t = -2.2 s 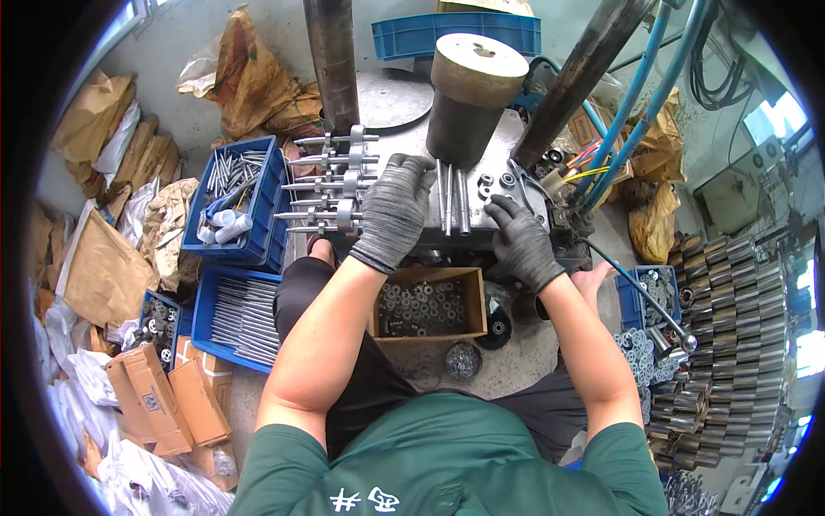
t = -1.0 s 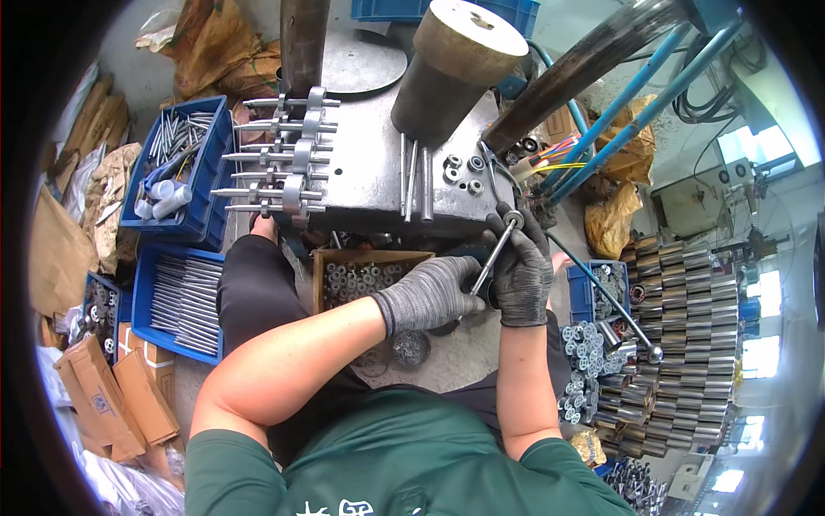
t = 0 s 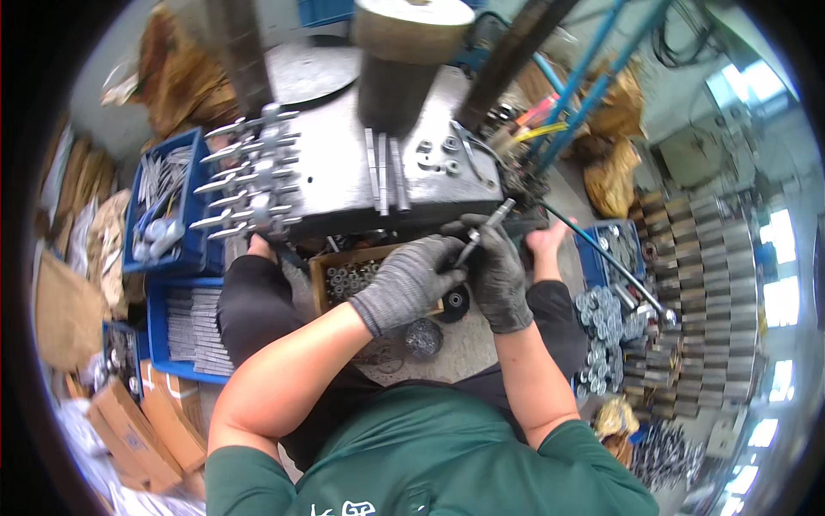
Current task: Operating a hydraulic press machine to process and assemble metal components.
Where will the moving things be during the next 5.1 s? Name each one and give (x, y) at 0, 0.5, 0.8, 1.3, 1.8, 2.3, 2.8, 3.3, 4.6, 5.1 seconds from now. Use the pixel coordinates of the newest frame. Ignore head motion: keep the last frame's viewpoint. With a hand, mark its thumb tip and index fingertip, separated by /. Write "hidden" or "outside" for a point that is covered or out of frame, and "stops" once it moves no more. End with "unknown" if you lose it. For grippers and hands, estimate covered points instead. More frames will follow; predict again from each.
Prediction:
steel shaft: (482, 233) (428, 298) hidden hidden hidden hidden hidden hidden (418, 241) (415, 221)
small ball bearing: (474, 236) hidden hidden hidden hidden hidden hidden hidden (417, 232) (412, 209)
round perforated metal rotor: hidden hidden hidden hidden hidden (591, 385) (595, 375) (575, 296) outside outside
left hand: (463, 276)/(461, 255) (433, 305)/(439, 287) (396, 325)/(404, 309) (376, 320)/(379, 305) (375, 321)/(369, 308) (370, 323)/(362, 308) (397, 329)/(398, 312) (467, 326)/(478, 308) (435, 260)/(436, 257) (427, 231)/(429, 229)
right hand: (486, 228)/(464, 217) (611, 320)/(610, 312) (610, 368)/(615, 362) (597, 366)/(602, 360) (591, 361)/(599, 364) (572, 335)/(582, 332) (575, 361)/(577, 355) (572, 315)/(572, 278) outside (428, 4)/outside

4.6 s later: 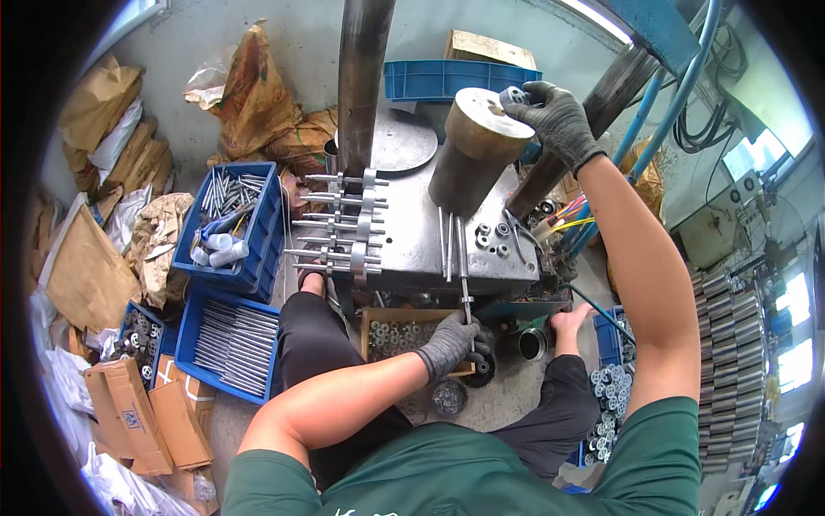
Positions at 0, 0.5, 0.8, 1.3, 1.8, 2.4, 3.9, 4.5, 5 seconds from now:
steel shaft: (467, 307) (467, 290) (468, 293) (470, 249) (452, 70) (488, 65) (495, 67) stops
small ball bearing: (467, 299) (465, 280) (466, 279) (470, 233) (446, 64) (489, 52) (499, 55) stops
round perforated metal rotor: (513, 98) (505, 105) stops
steel pressing sleeve tube: (462, 248) (463, 246) (463, 246) (461, 181) (383, 20) (474, 2) (498, 9) (502, 13) (501, 17)
blue press lever with steel ball knob: (603, 313) (603, 313) (603, 313) (616, 325) (612, 268) (610, 271) (592, 334) stops
left hand: (479, 324)/(479, 322) (476, 299)/(477, 298) (476, 301)/(476, 303) (476, 259)/(478, 242) (467, 78)/(450, 44) (495, 68)/(494, 49) (506, 74)/(506, 65) stops
right hand: (504, 107)/(520, 93) (504, 114)/(520, 99) (598, 256)/(596, 233) (651, 349)/(656, 333) (666, 230)/(674, 215) (662, 229)/(670, 215) (610, 402)/(611, 385) (612, 397)/(612, 384) (615, 393)/(616, 384)

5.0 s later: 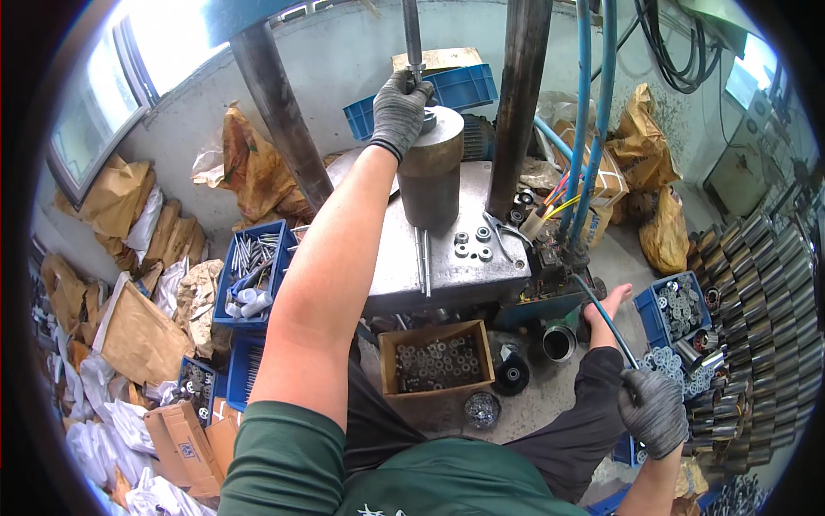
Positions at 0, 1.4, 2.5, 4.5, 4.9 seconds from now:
steel pressing sleeve tube: (412, 31) (416, 58) (416, 65) hidden hidden
left hand: (427, 86)/(424, 79) (410, 70)/(416, 69) (408, 76)/(422, 77) (423, 109)/(411, 102) (426, 113)/(407, 94)
right hand: (626, 388)/(627, 377) (641, 364)/(636, 349) (631, 388)/(627, 373) (613, 285)/(619, 278) (628, 285)/(627, 287)

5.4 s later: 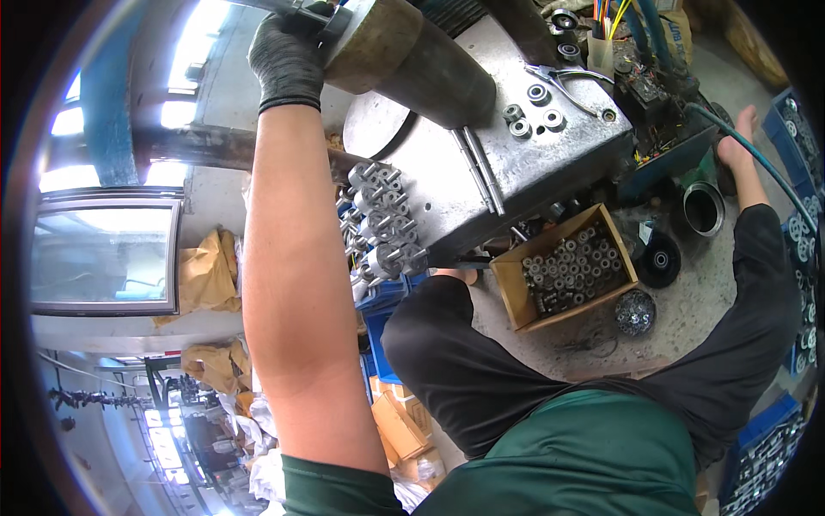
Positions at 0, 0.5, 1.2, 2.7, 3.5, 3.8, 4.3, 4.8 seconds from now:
steel shaft: (309, 14) (312, 15) (316, 14) (511, 178) (562, 270) (454, 233) (354, 169) (329, 185)
small ball bearing: hidden hidden hidden hidden (558, 258) (454, 213) (346, 175) (323, 191)
round perforated metal rotor: (338, 25) (338, 25) (338, 25) (548, 208) (573, 297) (472, 237) (368, 155) (334, 177)
steel pressing sleeve tube: (264, 4) (272, 6) (286, 5) (411, 84) (498, 160) stops
blue press lever with steel ball knob: (762, 161) (765, 165) (764, 168) (735, 48) (790, 160) stops
left hand: (343, 13)/(312, 16) (341, 7)/(309, 4) (344, 18)/(324, 19) (489, 155)/(536, 146) (563, 239)/(577, 253) (439, 226)/(439, 216) (340, 174)/(339, 171) (498, 196)/(479, 173)
right hand: (752, 109)/(751, 113) (752, 107)/(751, 111) (740, 96)/(744, 88) unknown

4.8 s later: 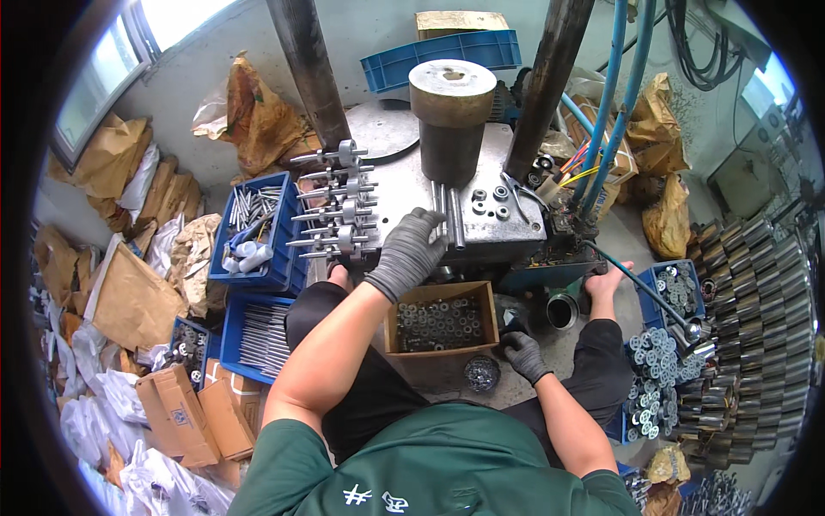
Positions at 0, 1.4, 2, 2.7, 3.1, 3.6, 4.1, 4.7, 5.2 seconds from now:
steel shaft: (436, 206) (495, 258) (522, 279) (502, 245) (488, 218) (482, 232) (519, 272) (529, 306) (516, 310)
small ball bearing: (503, 213) hidden (535, 253) hidden hidden hidden hidden (547, 282) (536, 291)
left hand: (448, 238)/(442, 218) (497, 264)/(498, 255) (506, 311)/(506, 296) (491, 282)/(490, 276) (482, 265)/(481, 259) (482, 271)/(492, 253) (509, 313)/(518, 301) (509, 335)/(525, 318) (503, 335)/(517, 322)
right hand: (507, 347)/(503, 338) (512, 256)/(498, 247) (544, 262)/(542, 241) (525, 289)/(524, 278) (505, 286)/(502, 281) (620, 254)/(598, 243) (516, 291)/(514, 276) (556, 288)/(554, 270) (544, 287)/(535, 272)

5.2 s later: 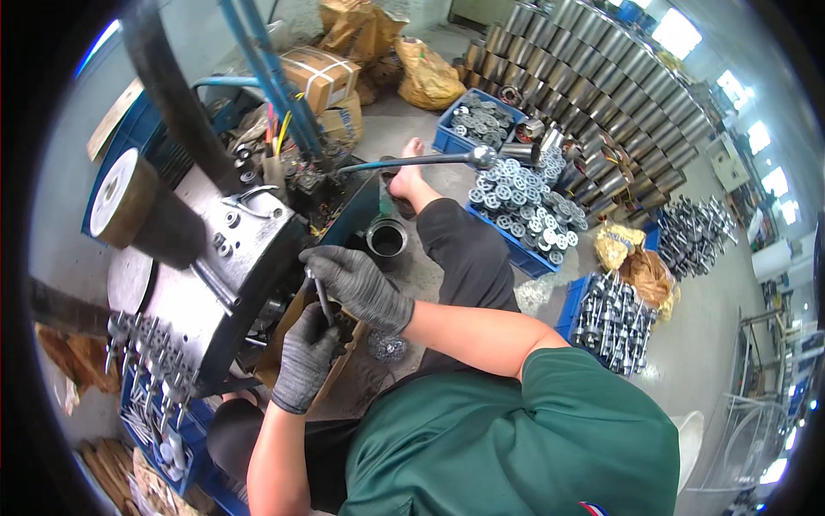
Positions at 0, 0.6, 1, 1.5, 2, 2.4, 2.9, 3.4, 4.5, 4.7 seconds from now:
steel pressing sleeve tube: (218, 281) (218, 281) (218, 281) (218, 281) (218, 281) (218, 281) (218, 281) (218, 281) (232, 265) (236, 260)
steel shaft: (322, 299) (363, 282) (316, 348) hidden hidden hidden hidden (340, 318) (294, 294) (295, 292)
small ball bearing: (311, 273) (366, 265) hidden hidden hidden hidden hidden hidden (289, 291) (290, 290)
round perforated metal rotor: hidden hidden hidden hidden hidden hidden (544, 222) (504, 218) (115, 180) (128, 157)
left hand: (335, 327)/(335, 306) (344, 323)/(339, 298) (326, 346)/(324, 326) (328, 366)/(326, 345) (326, 365)/(323, 346) (328, 367)/(323, 351) (339, 364)/(334, 349) (355, 344)/(349, 322) (324, 302)/(323, 297) (320, 296)/(323, 294)
right hand: (313, 264)/(299, 258) (366, 245)/(358, 251) (539, 224)/(540, 215) (554, 237)/(554, 236) (532, 236)/(543, 227) (533, 244)/(544, 229) (542, 235)/(553, 220) (517, 226)/(496, 201) (119, 204)/(108, 160) (120, 174)/(126, 139)

